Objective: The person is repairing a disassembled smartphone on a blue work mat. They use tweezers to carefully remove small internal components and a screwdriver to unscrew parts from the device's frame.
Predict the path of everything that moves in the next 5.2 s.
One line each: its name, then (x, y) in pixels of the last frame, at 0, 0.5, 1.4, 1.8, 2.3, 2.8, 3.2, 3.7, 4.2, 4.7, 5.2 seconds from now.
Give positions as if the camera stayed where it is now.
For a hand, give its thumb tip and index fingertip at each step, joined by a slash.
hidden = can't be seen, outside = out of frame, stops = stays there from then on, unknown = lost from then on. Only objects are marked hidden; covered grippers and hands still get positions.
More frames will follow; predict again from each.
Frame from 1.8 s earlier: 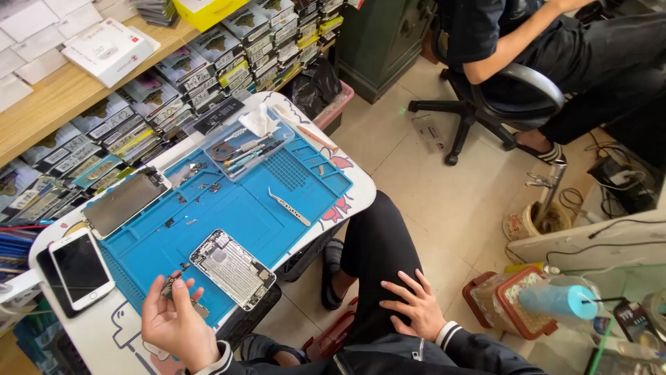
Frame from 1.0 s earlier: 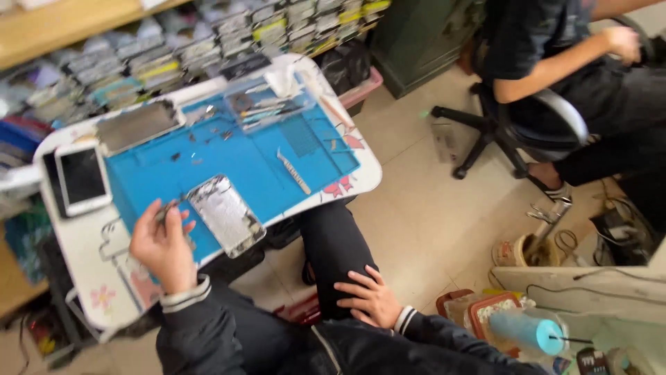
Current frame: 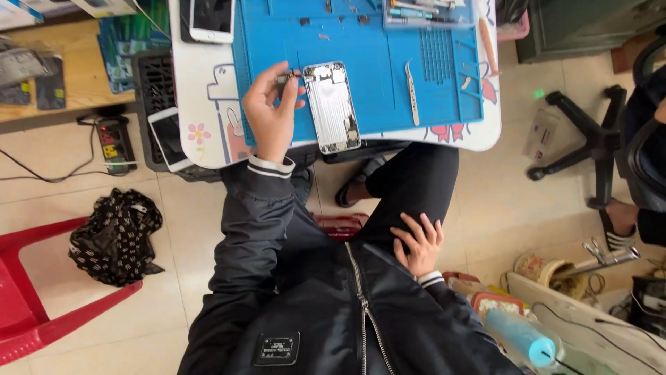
narrow phone logic board: (285, 83) (286, 82) (283, 84) (284, 85) (282, 90) (281, 91) (284, 91) (295, 94) stops
left hand: (293, 79)/(289, 64) (294, 79)/(287, 65) (291, 86)/(289, 74) (293, 87)/(288, 72) (295, 88)/(292, 75) (293, 91)/(289, 76) (293, 92)/(287, 76) (304, 93)/(299, 78) stops
right hand: (396, 237)/(392, 229) (398, 239)/(395, 233) (415, 169)/(410, 168) (419, 172)/(414, 174) (405, 163)/(407, 161) (365, 145)/(370, 131) (363, 149)/(368, 132) (371, 147)/(372, 137) (380, 137)/(381, 129) (382, 133)/(386, 120) (397, 156)/(387, 158)

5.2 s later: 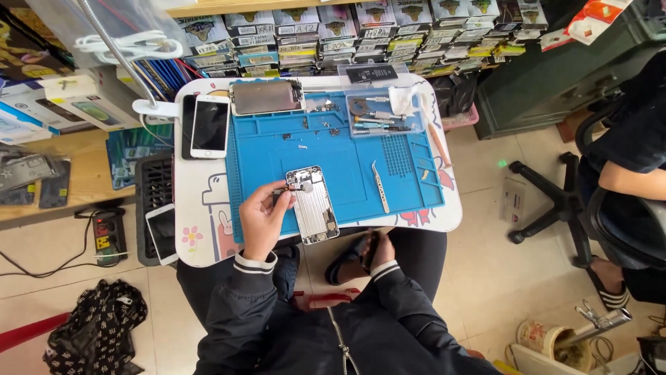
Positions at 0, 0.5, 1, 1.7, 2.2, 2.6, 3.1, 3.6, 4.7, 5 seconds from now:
small dark handheld device: (370, 251) (369, 248) (376, 261) (415, 343) (420, 370) (421, 346) (426, 357) (401, 332) hidden hidden
left hand: (288, 194)/(285, 182) (288, 194)/(287, 181) (287, 192)/(286, 180) (288, 191)/(285, 180) (286, 191)/(285, 180) (288, 190)/(286, 179) (288, 192)/(286, 182) (288, 195)/(286, 185) (288, 191)/(286, 179) (282, 189)/(275, 173)
right hand: (379, 230)/(370, 233) (382, 234)/(373, 238) (348, 250)/(350, 246) outside outside (384, 247)/(391, 260) outside outside (324, 224)/(333, 228) (336, 230)/(341, 234)

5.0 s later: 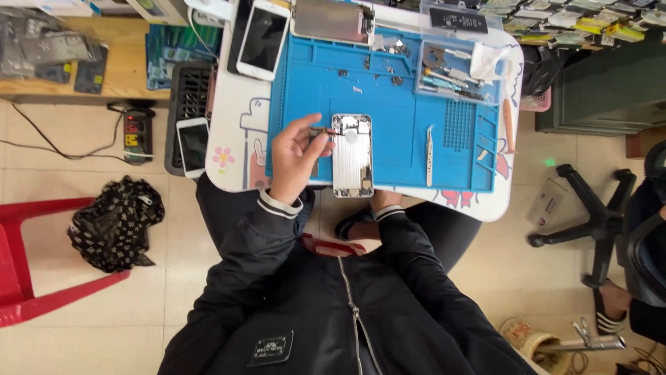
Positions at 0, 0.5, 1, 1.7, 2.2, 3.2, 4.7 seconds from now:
narrow phone logic board: (318, 135) (365, 218) (364, 225) (385, 144) (371, 134) (368, 139) (366, 149)
left hand: (325, 136)/(322, 116) (372, 200)/(377, 171) (365, 211)/(372, 198) (344, 143)/(341, 132) (350, 134)/(346, 120) (348, 135)/(344, 125) (348, 135)/(345, 129)
right hand: (361, 190)/(365, 196) (404, 190)/(390, 176) (371, 208)/(365, 204) (388, 122)/(386, 126) (365, 109)/(365, 112) (366, 112)/(364, 106) (360, 125)/(363, 116)

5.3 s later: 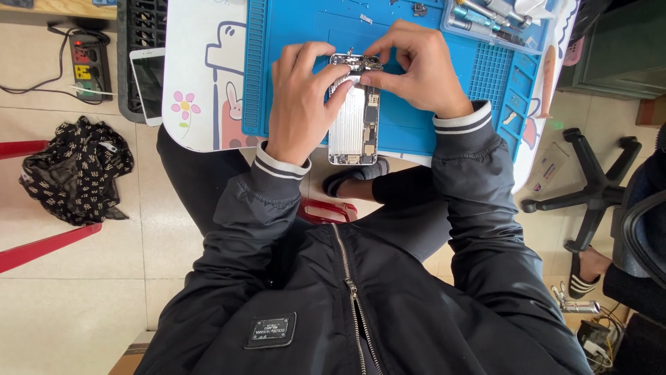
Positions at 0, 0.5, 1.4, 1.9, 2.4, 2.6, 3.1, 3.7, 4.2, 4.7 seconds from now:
left hand: (351, 80)/(347, 70) (350, 81)/(346, 70) (350, 80)/(345, 73) (350, 79)/(344, 70) (351, 80)/(342, 76) (352, 81)/(342, 75) (355, 80)/(347, 43) (352, 79)/(341, 59) stops
right hand: (360, 74)/(365, 54) (362, 70)/(365, 56) (355, 93)/(361, 56) (356, 100)/(368, 58) (357, 111)/(366, 58) (357, 110)/(366, 59) (356, 109)/(363, 61) stops

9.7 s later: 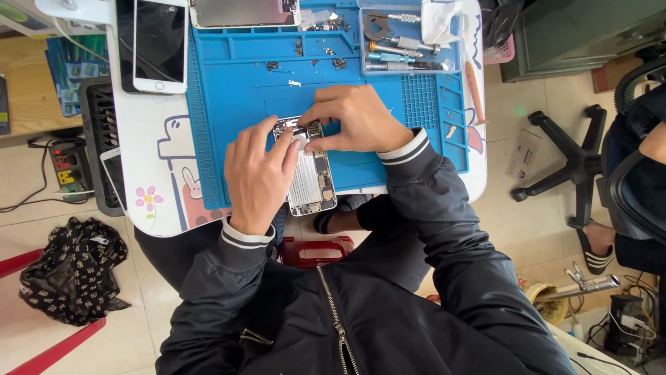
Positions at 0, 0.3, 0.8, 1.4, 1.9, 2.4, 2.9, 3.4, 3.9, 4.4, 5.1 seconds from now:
open silver phone housing: (306, 165) (305, 164) (306, 165) (306, 166) (304, 168) (299, 168) (301, 170) (290, 171) (279, 140) (285, 146) (291, 149)
narrow phone logic board: (321, 156) (320, 155) (320, 157) (320, 158) (317, 158) (313, 158) (312, 160) (298, 159) (279, 127) (286, 134) (292, 138)
left hand: (298, 139)/(289, 132) (299, 139)/(289, 132) (298, 137)/(290, 132) (303, 141)/(292, 128) (297, 145)/(286, 133) (315, 156)/(299, 111) (319, 156)/(304, 111) (297, 150)/(278, 125) (279, 120)/(250, 104) (287, 128)/(260, 111) (297, 135)/(269, 116)
right hand: (298, 152)/(302, 126) (299, 152)/(302, 126) (299, 152)/(302, 127) (300, 153)/(304, 126) (347, 149)/(346, 142) (307, 208)/(333, 183) (323, 209)/(328, 186) (331, 207)/(327, 176) (318, 139)/(311, 134) (316, 141)/(311, 144) (321, 146)/(322, 153)

